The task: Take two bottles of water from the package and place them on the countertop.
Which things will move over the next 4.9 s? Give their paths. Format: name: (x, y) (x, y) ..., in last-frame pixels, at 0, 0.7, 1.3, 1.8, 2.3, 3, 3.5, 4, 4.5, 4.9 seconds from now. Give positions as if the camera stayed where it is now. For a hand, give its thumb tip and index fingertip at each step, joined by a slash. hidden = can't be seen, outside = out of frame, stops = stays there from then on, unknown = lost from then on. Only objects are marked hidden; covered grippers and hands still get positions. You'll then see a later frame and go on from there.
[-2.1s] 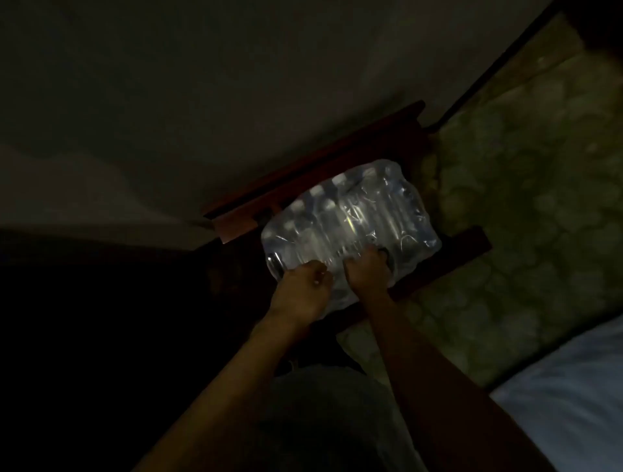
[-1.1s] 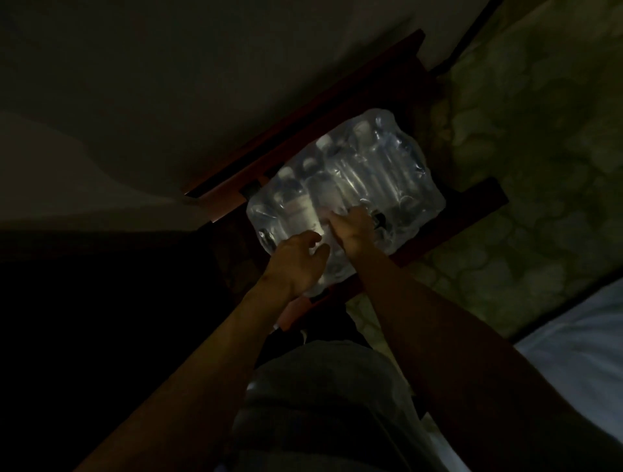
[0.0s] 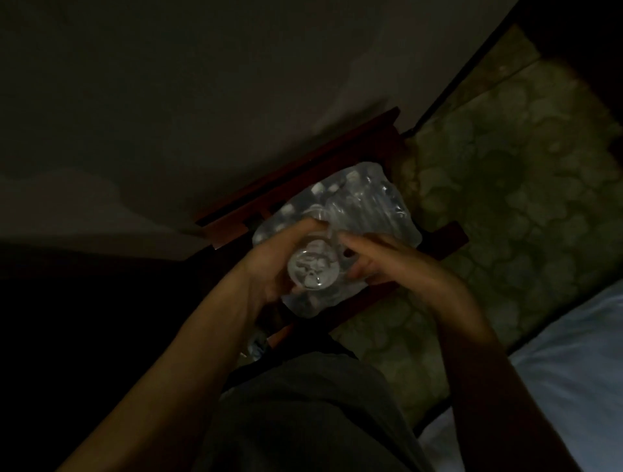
clear water bottle with white cap: (314, 255) (269, 277) (279, 269) (197, 264) outside hidden hidden hidden hidden hidden
clear water bottle with white cap: hidden hidden (318, 262) (304, 249) (100, 282) hidden hidden hidden hidden hidden
left hand: (329, 231)/(333, 243) (280, 262)/(279, 271) (295, 255)/(291, 265) (210, 248)/(215, 253) outside unknown
right hand: (332, 236)/(336, 255) (310, 271)/(323, 261) (316, 259)/(342, 241) (263, 236)/(314, 203) (117, 288)/(143, 281) unknown

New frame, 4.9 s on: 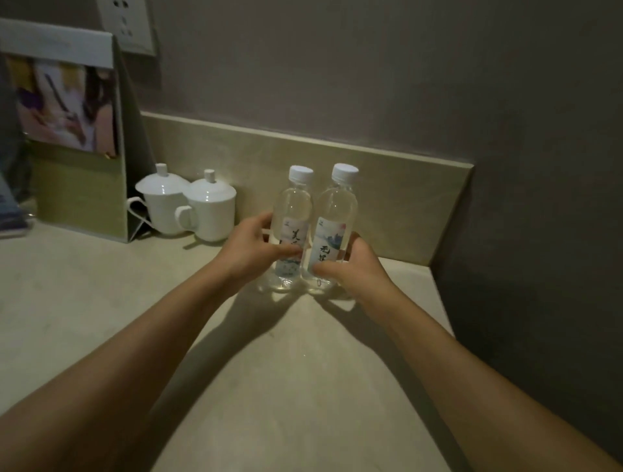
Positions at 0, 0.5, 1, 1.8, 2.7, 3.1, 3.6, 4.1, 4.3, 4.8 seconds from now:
clear water bottle with white cap: (291, 231) (260, 214) (263, 213) (260, 203) (257, 198) stops
clear water bottle with white cap: (332, 230) (296, 219) (299, 217) (292, 207) (287, 202) stops
left hand: (304, 251)/(297, 222) (267, 229)/(257, 198) (264, 246)/(248, 238) (257, 233)/(246, 238) (254, 227)/(245, 234) (253, 226)/(244, 234) (252, 226)/(241, 233) (257, 230)/(247, 236) (278, 231)/(263, 239) (416, 254)/(389, 267)
right hand: (310, 269)/(324, 239) (276, 247)/(294, 222) (279, 248)/(308, 240) (274, 234)/(303, 228) (271, 231)/(296, 226) (271, 231)/(296, 226) (271, 231)/(297, 225) (280, 236)/(300, 226) (294, 236)/(311, 227) (448, 261)/(453, 252)

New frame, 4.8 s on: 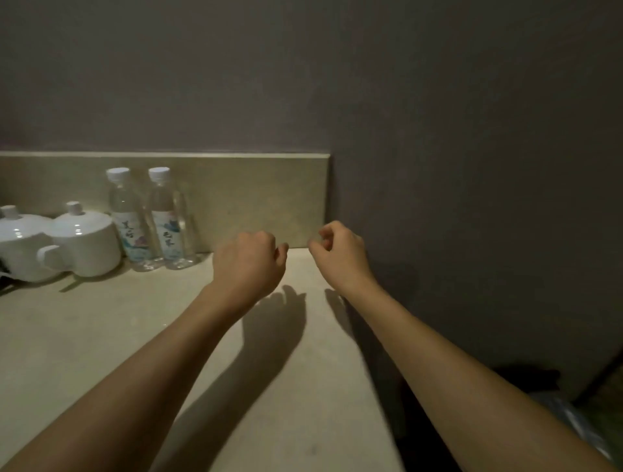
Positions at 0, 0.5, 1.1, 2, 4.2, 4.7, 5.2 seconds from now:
clear water bottle with white cap: hidden hidden hidden hidden (620, 454) outside outside
left hand: (286, 237)/(270, 254) (493, 287)/(473, 304) (583, 365)/(556, 367) (543, 414)/(530, 423) (563, 466)/(561, 470) (585, 466)/outside unknown
right hand: (313, 237)/(320, 228) (522, 298)/(521, 293) (597, 365)/(592, 360) (566, 442)/(566, 452) (621, 445)/outside outside outside

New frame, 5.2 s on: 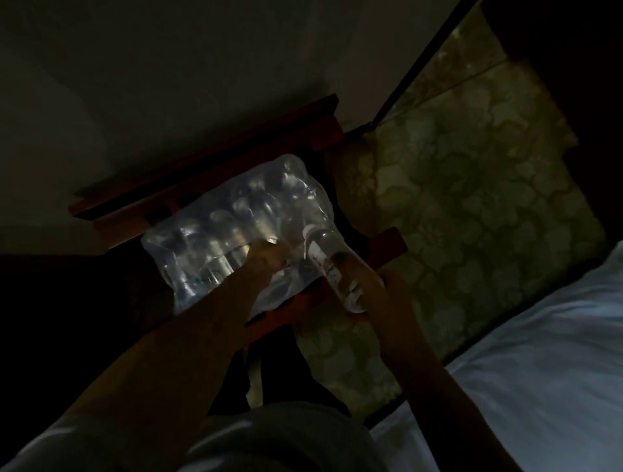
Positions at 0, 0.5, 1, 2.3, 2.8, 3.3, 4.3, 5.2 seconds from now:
clear water bottle with white cap: (338, 267) (314, 269) (215, 317) hidden hidden hidden hidden hidden
clear water bottle with white cap: hidden (252, 293) (151, 327) hidden hidden hidden hidden hidden
right hand: (347, 270)/(346, 271) (318, 263)/(331, 276) (220, 332)/(228, 305) unknown

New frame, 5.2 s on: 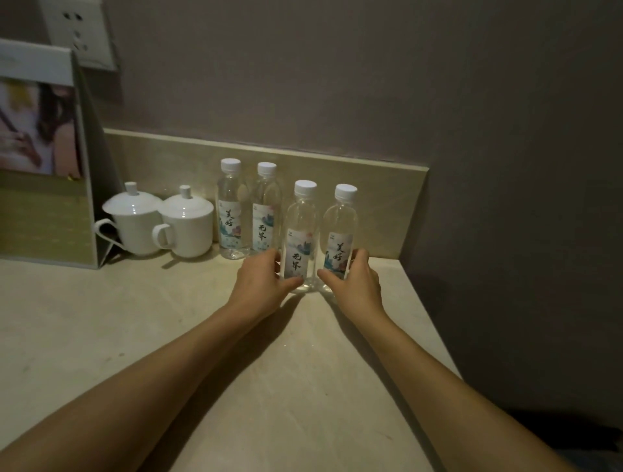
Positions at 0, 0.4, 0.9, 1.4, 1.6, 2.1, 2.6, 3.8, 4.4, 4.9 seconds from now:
clear water bottle with white cap: (338, 240) (334, 233) (329, 223) (329, 219) (329, 218) (328, 218) (330, 219) hidden hidden hidden
clear water bottle with white cap: (300, 236) (299, 229) (297, 219) (298, 216) (299, 216) (297, 215) (297, 215) hidden hidden hidden
left hand: (303, 275)/(292, 256) (302, 264)/(285, 268) (298, 253)/(287, 260) (299, 249)/(286, 254) (297, 249)/(284, 253) (299, 249)/(286, 254) (304, 249)/(286, 256) outside outside outside
right hand: (318, 270)/(343, 257) (315, 261)/(338, 249) (311, 249)/(332, 241) (311, 244)/(334, 235) (313, 244)/(335, 234) (312, 243)/(335, 234) (315, 248)/(338, 241) outside outside outside

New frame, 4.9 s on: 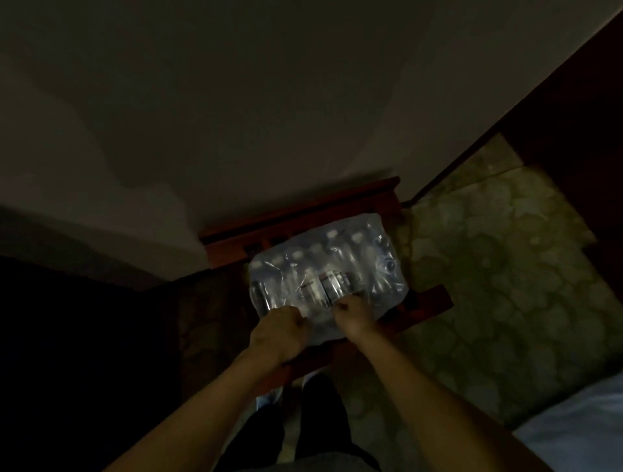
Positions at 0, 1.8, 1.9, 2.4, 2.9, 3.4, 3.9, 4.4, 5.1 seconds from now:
clear water bottle with white cap: hidden hidden (359, 284) (394, 270) (392, 277) (387, 279) (394, 289) (375, 270) (316, 173)
clear water bottle with white cap: hidden hidden hidden hidden hidden hidden (348, 302) (343, 296) (289, 248)
left hand: (309, 316)/(301, 327) (314, 298)/(315, 299) (313, 301)/(314, 297) unknown
right hand: (335, 308)/(328, 312) (341, 293)/(348, 294) (345, 281)/(357, 288) (392, 253)/(408, 265) (389, 264)/(401, 267) (384, 268)/(399, 271) (392, 285)/(406, 283) (363, 258)/(388, 256) (367, 188)/(352, 189)

